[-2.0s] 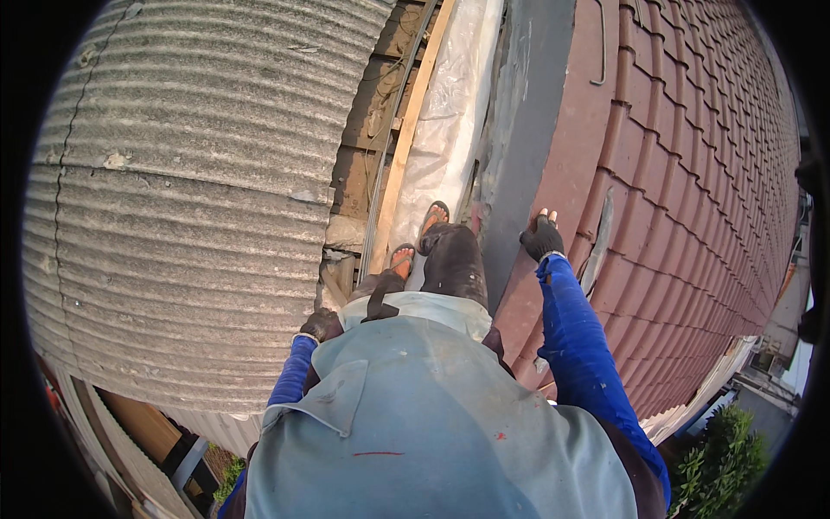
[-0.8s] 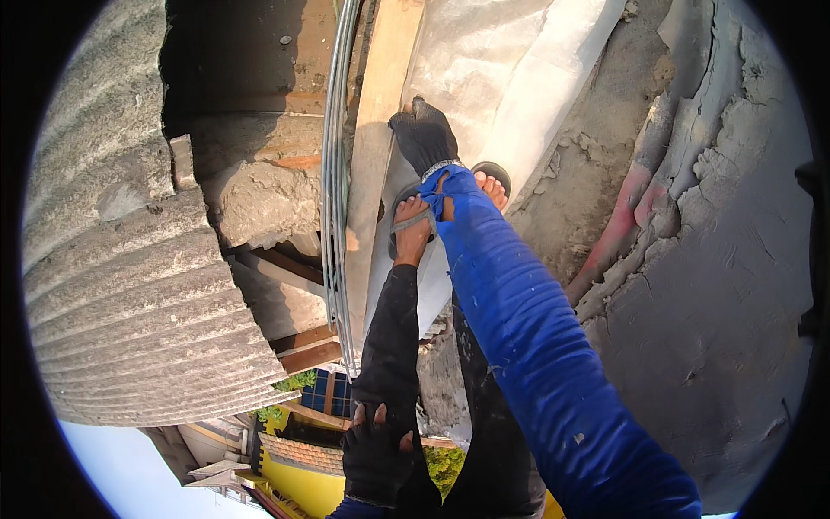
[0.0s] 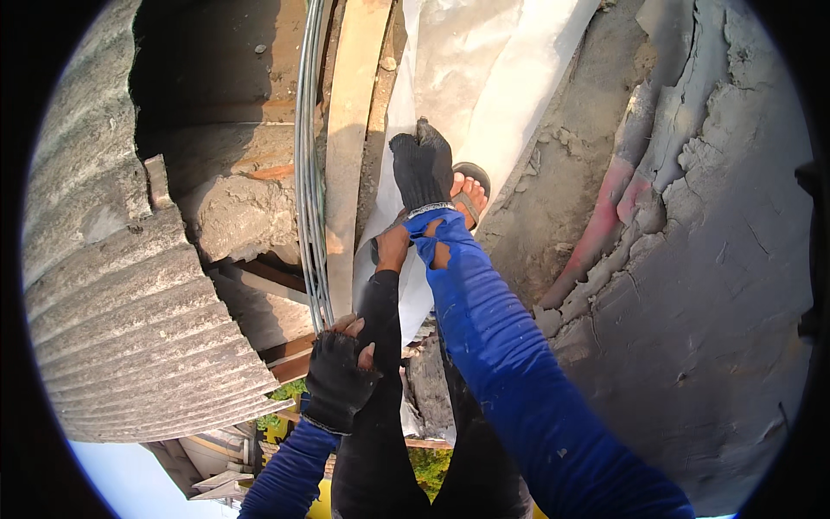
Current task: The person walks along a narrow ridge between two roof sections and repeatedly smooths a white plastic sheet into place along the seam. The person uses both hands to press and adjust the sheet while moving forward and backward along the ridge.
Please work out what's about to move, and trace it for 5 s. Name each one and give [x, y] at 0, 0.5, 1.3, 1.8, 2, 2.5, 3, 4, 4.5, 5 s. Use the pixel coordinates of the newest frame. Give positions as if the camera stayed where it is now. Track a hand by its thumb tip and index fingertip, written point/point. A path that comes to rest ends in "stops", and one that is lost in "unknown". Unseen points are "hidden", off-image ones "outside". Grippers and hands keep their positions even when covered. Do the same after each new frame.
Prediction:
white plastic sheet: [473, 97] [490, 93] [495, 80] [495, 93] [496, 103] [487, 97] [500, 62] [489, 78] [472, 79] [455, 102]
left hand: [370, 345]/[359, 321] [425, 101]/[430, 83] [532, 155]/[529, 123] [411, 83]/[411, 69] [413, 80]/[403, 62] [410, 75]/[407, 56] [509, 140]/[493, 102] [417, 134]/[398, 99] [427, 119]/[401, 76] [419, 171]/[383, 131]
right hand: [402, 135]/[408, 142] [446, 169]/[446, 174] [423, 173]/[425, 167] [438, 170]/[439, 173] [443, 172]/[437, 174] [436, 175]/[436, 173] [433, 214]/[443, 197] [463, 39]/[482, 32] outside [397, 17]/[398, 6]

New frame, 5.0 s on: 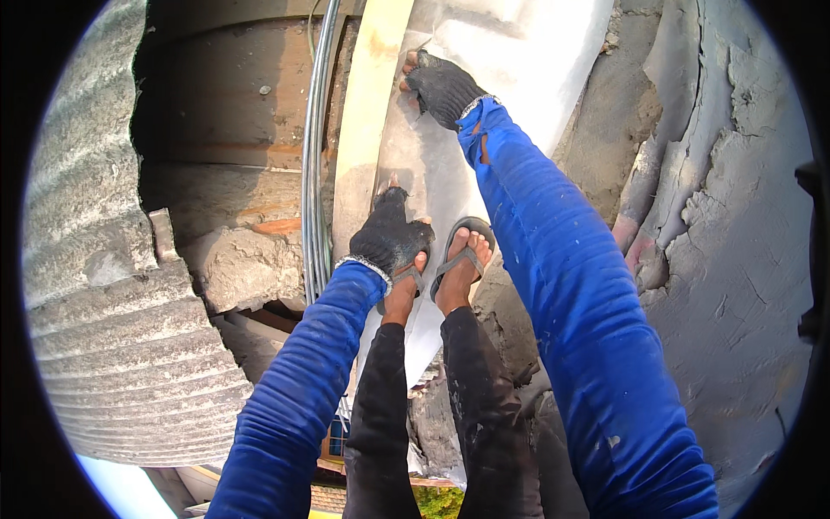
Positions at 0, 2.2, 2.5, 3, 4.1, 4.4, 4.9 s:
white plastic sheet: [460, 156] [448, 186] outside outside outside outside [526, 41]
left hand: [426, 227]/[389, 185] [427, 105]/[420, 80] [383, 319]/[357, 277] [375, 492]/[338, 453] [635, 244]/[539, 138] outside outside
right hand: [403, 66]/[403, 54] [425, 61]/[414, 66] [449, 243]/[458, 234] outside unknown

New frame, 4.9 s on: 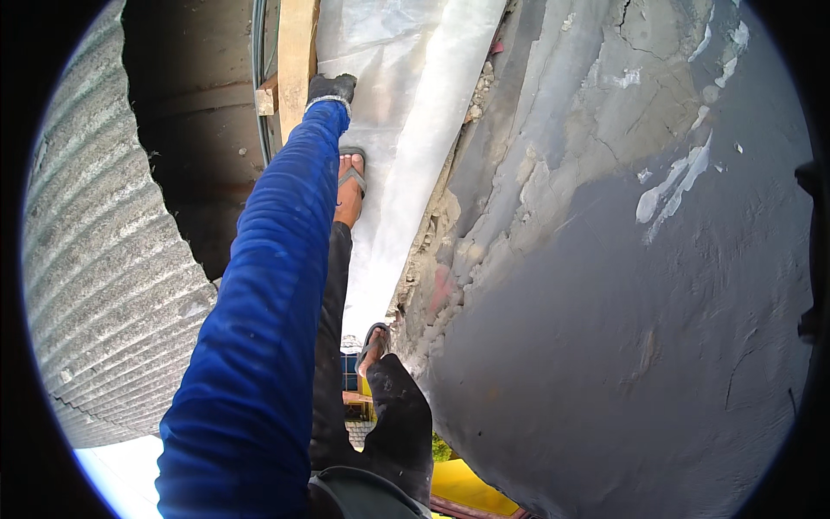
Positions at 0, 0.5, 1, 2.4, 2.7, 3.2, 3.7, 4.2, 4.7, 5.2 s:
left hand: [346, 78]/[328, 82] [312, 62]/[304, 54] [312, 101]/[296, 84] [187, 374]/[179, 353] [177, 377]/[168, 352] unknown
right hand: outside outside outside [623, 477]/[660, 486] [617, 471]/[650, 472] unknown

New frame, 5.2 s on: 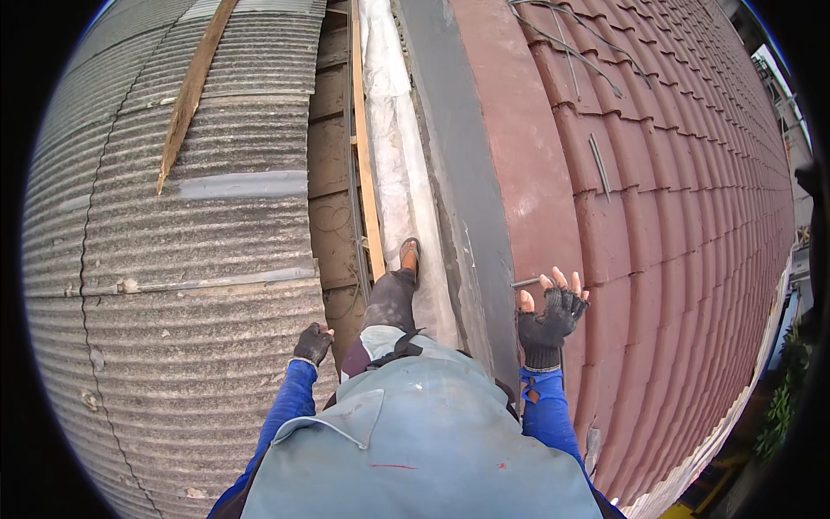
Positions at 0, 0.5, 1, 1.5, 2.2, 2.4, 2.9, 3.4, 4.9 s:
left hand: [333, 335]/[325, 332] [316, 284]/[313, 282] [341, 235]/[341, 259] [346, 218]/[350, 236] [345, 153]/[342, 161] [334, 131]/[330, 139] [338, 103]/[334, 112] [332, 94]/[328, 102] [362, 98]/[359, 103]
right hand: [524, 293]/[543, 281] [486, 77]/[501, 63] [473, 63]/[491, 49] [481, 59]/[495, 49] outside outside outside outside [403, 109]/[403, 113]

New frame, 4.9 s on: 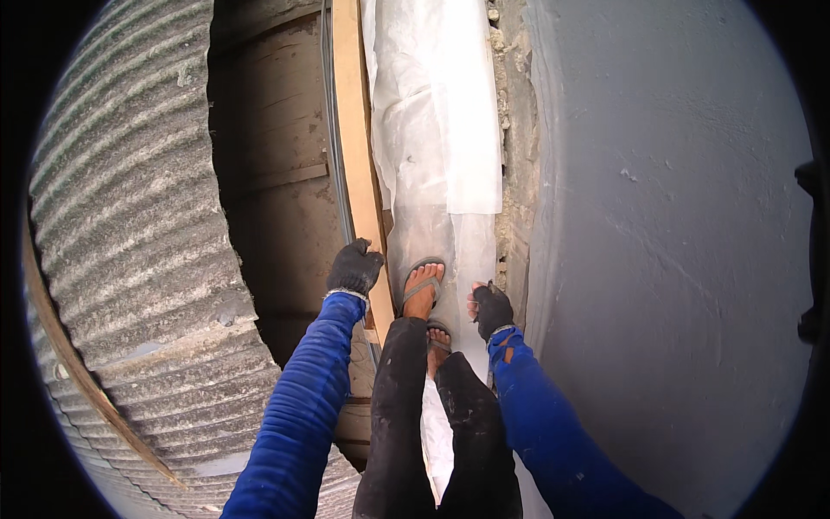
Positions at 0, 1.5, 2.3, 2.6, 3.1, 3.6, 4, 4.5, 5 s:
white plastic sheet: [438, 162] [434, 67] [433, 80] [432, 78] [440, 131] outside stops
left hand: [377, 252]/[369, 250] [391, 216]/[381, 217] [395, 242]/[388, 244] [395, 245]/[389, 247] [393, 249]/[387, 250] [358, 414]/[345, 408] [329, 466]/[317, 445] [263, 407]/[261, 393] unknown
right hand: [476, 285]/[474, 286] [483, 223]/[481, 233] [488, 243]/[485, 254] [486, 248]/[483, 258] [493, 248]/[488, 256] [490, 326]/[492, 327] [650, 373]/[648, 348] [630, 374]/[628, 349] [668, 299]/[649, 289]

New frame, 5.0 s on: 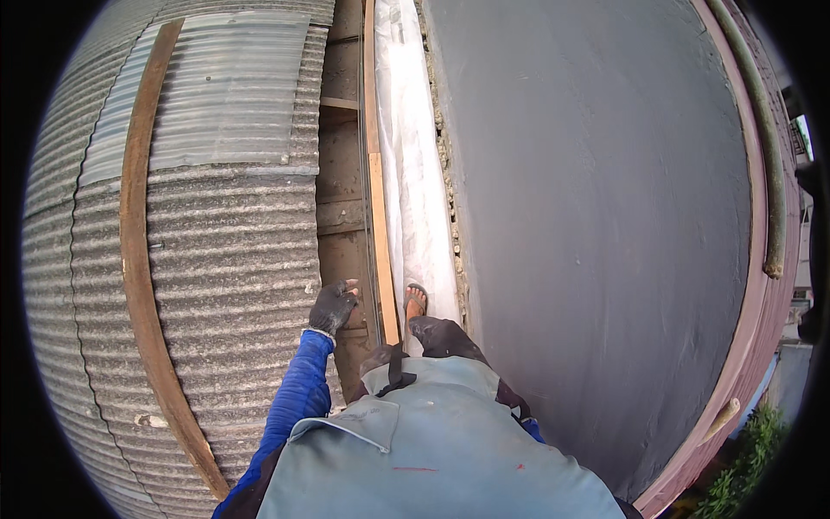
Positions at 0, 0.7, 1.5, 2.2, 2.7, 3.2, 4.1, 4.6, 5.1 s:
left hand: [355, 297]/[354, 287] [350, 298]/[351, 303] [351, 168]/[354, 185] [361, 93]/[358, 101] [336, 73]/[342, 80] [345, 42]/[351, 47] [340, 10]/[341, 17] outside outside
right hand: [499, 383]/[500, 381] [477, 180]/[485, 178] [466, 84]/[478, 80] [445, 35]/[456, 40] [442, 41]/[448, 47] outside outside outside outside

